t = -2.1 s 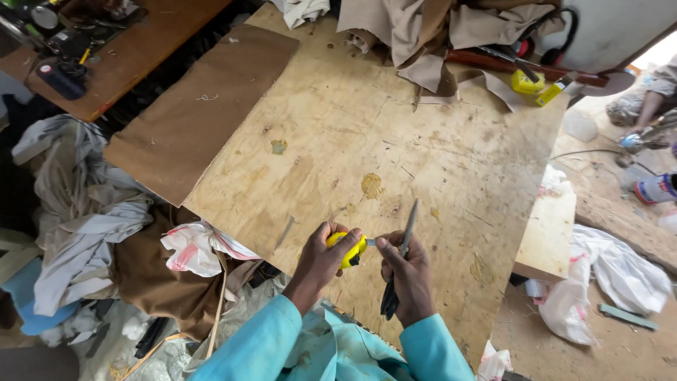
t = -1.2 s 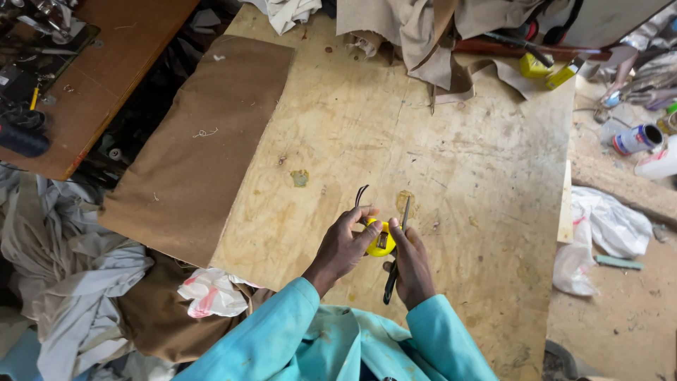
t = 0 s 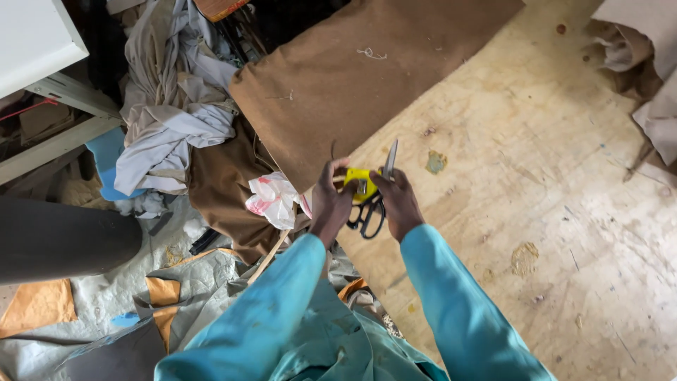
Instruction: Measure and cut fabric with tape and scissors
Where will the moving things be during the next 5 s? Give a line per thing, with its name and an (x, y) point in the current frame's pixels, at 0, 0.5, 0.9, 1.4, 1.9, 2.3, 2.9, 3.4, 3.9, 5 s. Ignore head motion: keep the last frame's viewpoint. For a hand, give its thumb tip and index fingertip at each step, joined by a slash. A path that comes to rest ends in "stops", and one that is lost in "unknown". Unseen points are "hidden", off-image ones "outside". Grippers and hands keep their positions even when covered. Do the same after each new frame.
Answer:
yellow tape measure: (360, 185) (343, 94) (343, 94) (343, 94) (400, 148) (454, 228) (482, 275) (496, 284) stops
black-handled scissors: (378, 197) (360, 100) (358, 102) (358, 102) (423, 154) (483, 235) (504, 288) (512, 290) stops
large brown fabric with pale underside: (360, 79) (360, 79) (362, 64) (372, 59) (395, 93) (419, 141) (444, 167) (437, 166) (432, 163) (439, 168)
left hand: (357, 180)/(349, 160) (342, 109)/(316, 81) (329, 164)/(330, 153) (340, 134)/(336, 136) (399, 187)/(393, 193) (461, 270)/(449, 281) (482, 326)/(472, 324) (451, 232)/(451, 233) (380, 182)/(378, 171) (304, 196)/(287, 181)
right hand: (370, 170)/(378, 171) (357, 82)/(376, 89) (407, 79)/(438, 90) (446, 78)/(459, 78) (503, 129)/(517, 135) (563, 210)/(580, 223) (583, 282)/(588, 276) (475, 314)/(483, 335) (503, 328)/(511, 329) (449, 249)/(445, 240)

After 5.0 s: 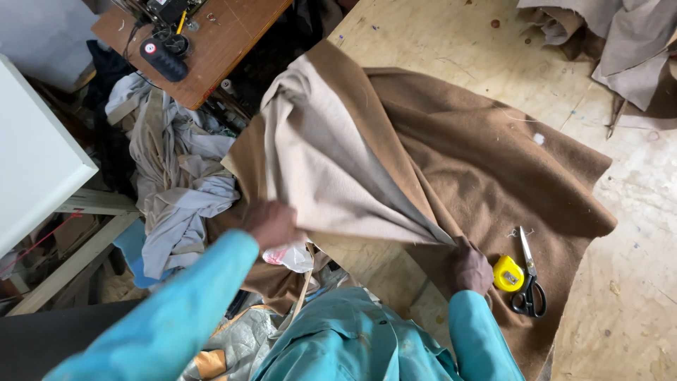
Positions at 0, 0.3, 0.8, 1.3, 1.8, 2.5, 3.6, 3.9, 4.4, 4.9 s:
large brown fabric with pale underside: (423, 180) (419, 183) (405, 187) (397, 184) (386, 198) (418, 190) (499, 164) (478, 165) (473, 162) (487, 162)
left hand: (306, 241)/(289, 231) (278, 175)/(267, 182) (179, 192)/(164, 203) (400, 207)/(402, 188) (375, 161)/(373, 159) (341, 89)/(338, 94) (469, 108)/(477, 77) (401, 68)/(387, 59) (425, 57)/(419, 65) (409, 52)/(406, 63)
right hand: (459, 251)/(453, 244) (465, 265)/(462, 258) (455, 270)/(451, 260) (444, 217)/(453, 208) (569, 166)/(596, 147) (608, 175)/(604, 175) (602, 239)/(642, 241) (460, 244)/(501, 234) (445, 243)/(463, 223) (465, 242)/(467, 235)

